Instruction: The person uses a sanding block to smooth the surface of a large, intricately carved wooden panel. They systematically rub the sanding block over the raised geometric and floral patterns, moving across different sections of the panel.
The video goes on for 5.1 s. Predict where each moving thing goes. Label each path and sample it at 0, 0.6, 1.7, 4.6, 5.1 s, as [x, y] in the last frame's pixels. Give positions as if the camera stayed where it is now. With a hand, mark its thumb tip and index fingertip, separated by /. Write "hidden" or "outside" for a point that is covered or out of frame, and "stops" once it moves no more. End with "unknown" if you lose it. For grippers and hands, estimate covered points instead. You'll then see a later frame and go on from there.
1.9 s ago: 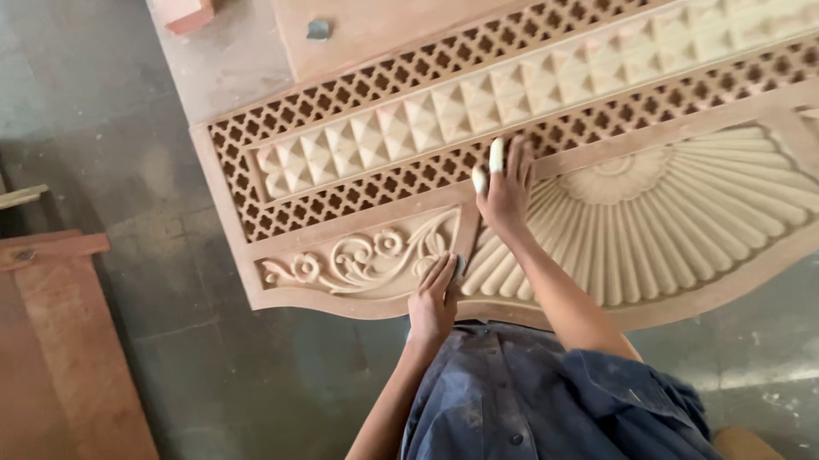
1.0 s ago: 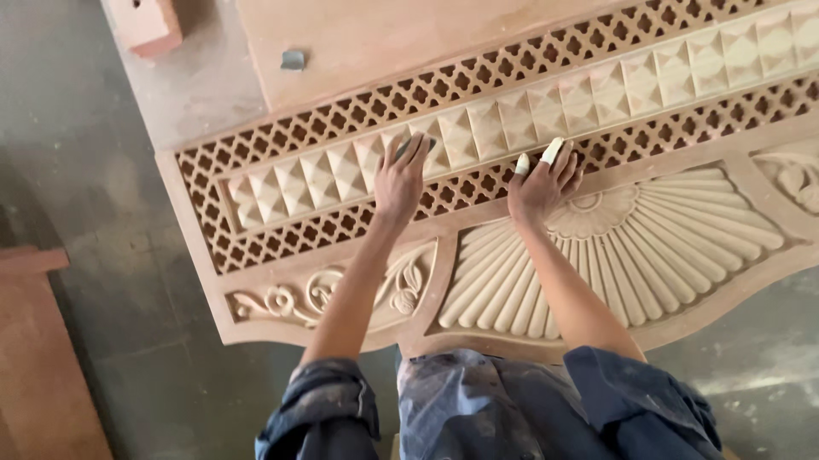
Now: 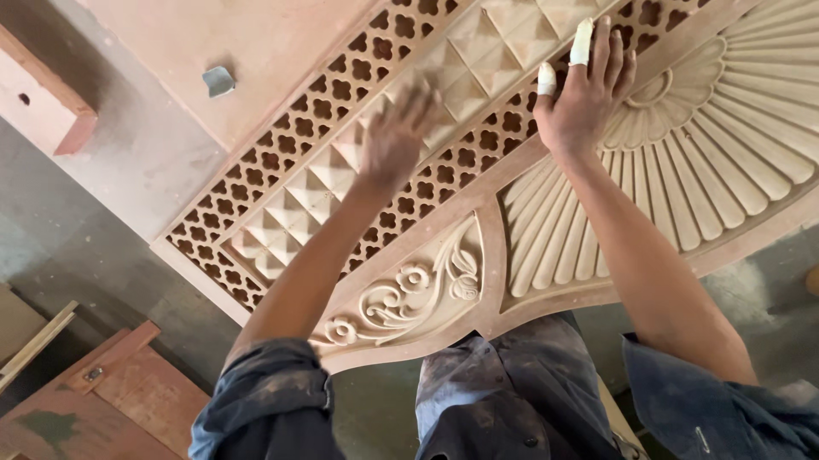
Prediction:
grey sanding block: [417, 98] [409, 96] [411, 110] [424, 107] [400, 82]
left hand: [388, 111]/[432, 82] [380, 128]/[427, 92] [412, 137]/[438, 112] [408, 127]/[437, 113] [399, 99]/[424, 88]

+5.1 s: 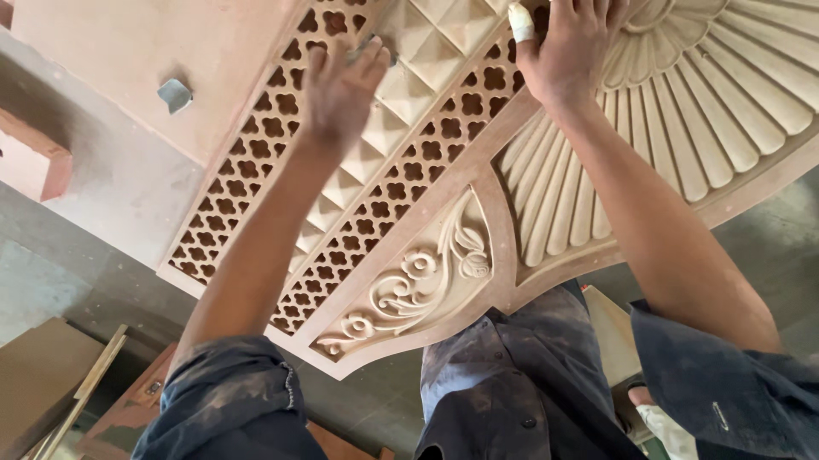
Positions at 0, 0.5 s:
grey sanding block: [371, 52] [381, 78]

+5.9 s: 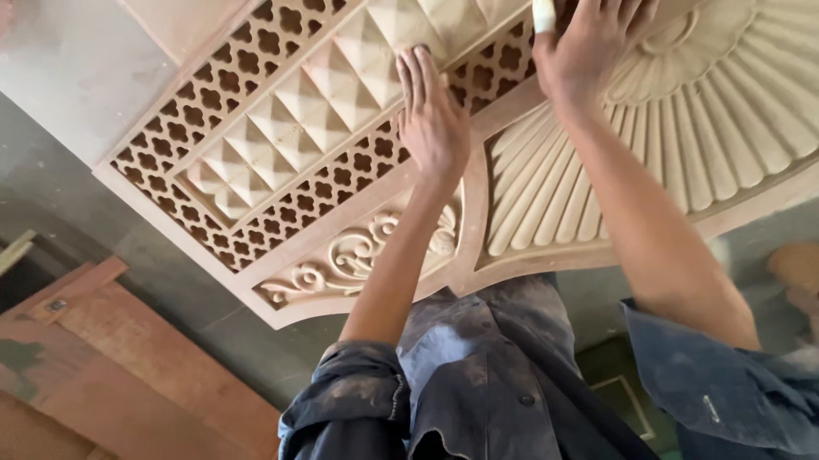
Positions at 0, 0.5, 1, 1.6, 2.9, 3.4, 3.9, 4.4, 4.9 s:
grey sanding block: [420, 64] [426, 70] [486, 177] [567, 174] outside outside outside outside outside
left hand: [430, 56]/[406, 21] [422, 82]/[424, 61] [473, 168]/[477, 159] [557, 147]/[570, 134] [455, 77]/[415, 86] [461, 74]/[424, 83] stops
right hand: [555, 16]/outside [518, 12]/outside [565, 32]/outside [572, 156]/[561, 143] outside/[420, 4] outside outside outside outside

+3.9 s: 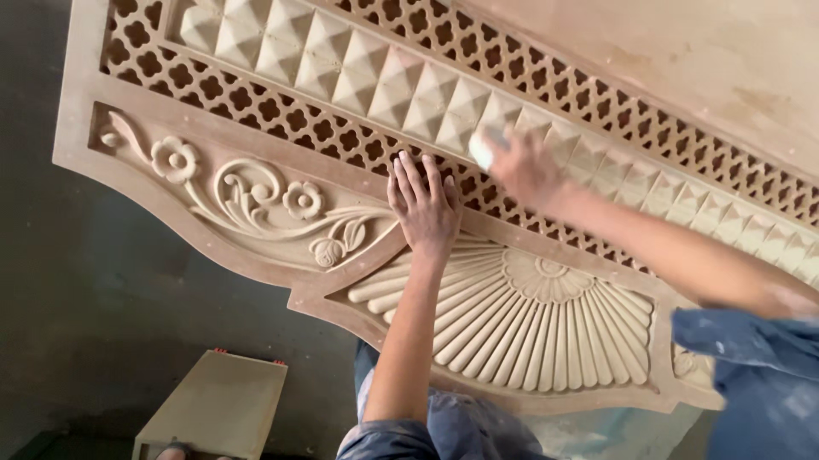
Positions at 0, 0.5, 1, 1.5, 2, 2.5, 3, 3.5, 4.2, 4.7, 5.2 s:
grey sanding block: [494, 138] [508, 111] [511, 122] [496, 143] [502, 121] [500, 121] [463, 120] [436, 110] [441, 117] [517, 130] [514, 140]
right hand: [500, 137]/[489, 134] [504, 131]/[494, 117] [508, 145]/[492, 140] [508, 157]/[495, 150] [497, 142]/[486, 126] [489, 134]/[476, 121] [476, 152]/[456, 138] [435, 143]/[432, 128] [453, 141]/[425, 123] [502, 154]/[510, 114] [499, 147]/[508, 99]

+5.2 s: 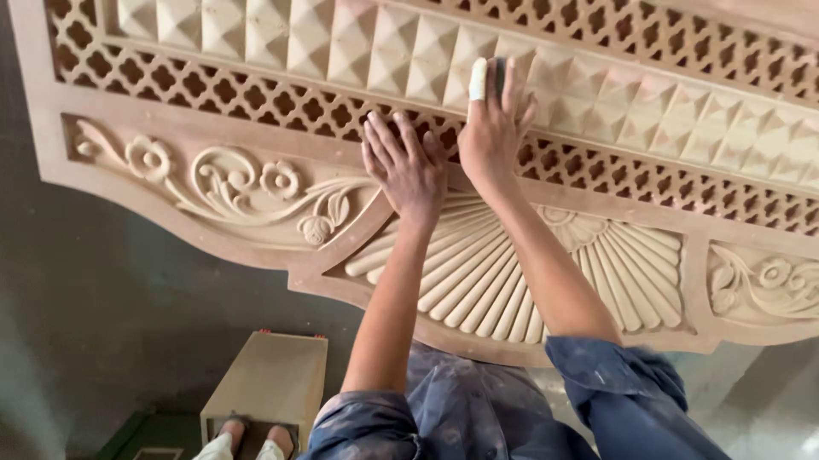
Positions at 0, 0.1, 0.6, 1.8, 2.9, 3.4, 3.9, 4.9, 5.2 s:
grey sanding block: [498, 77] [504, 50] [497, 78] [506, 72] [517, 74] [526, 103] [535, 57] [523, 73] [503, 76]
left hand: [424, 134]/[394, 113] [424, 134]/[394, 113] [428, 137]/[396, 116] [430, 145]/[399, 122] [432, 146]/[400, 124] [438, 146]/[407, 123] [432, 138]/[404, 118] [426, 139]/[397, 117] [425, 141]/[395, 119]
right hand: [484, 88]/[482, 29] [480, 90]/[483, 30] [464, 89]/[483, 25] [487, 99]/[497, 39] [492, 107]/[505, 55] [520, 126]/[513, 113] [539, 91]/[509, 75] [499, 96]/[493, 85] [498, 101]/[488, 93]

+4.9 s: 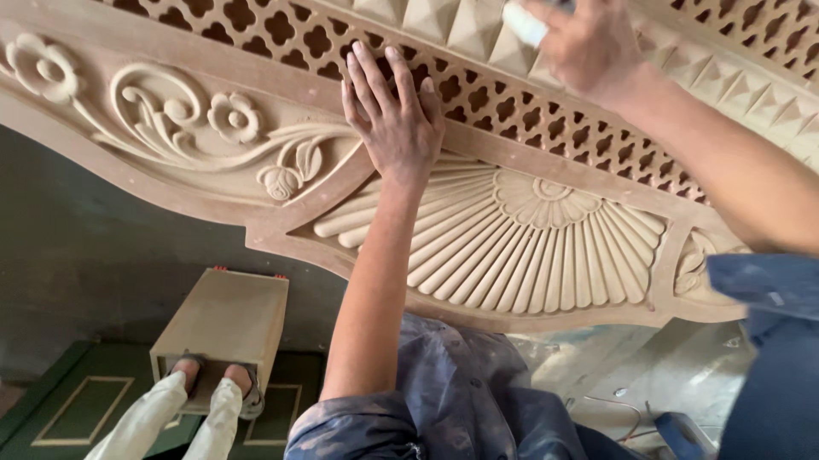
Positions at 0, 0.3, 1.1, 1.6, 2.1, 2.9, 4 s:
grey sanding block: [548, 8] [523, 8] [517, 25] [513, 34] [527, 31] [547, 26] [546, 55]
right hand: [514, 34]/[508, 19] [512, 41]/[501, 28] [523, 47]/[519, 54] [536, 33]/[513, 17] [510, 52]/outside [515, 60]/outside [510, 62]/outside

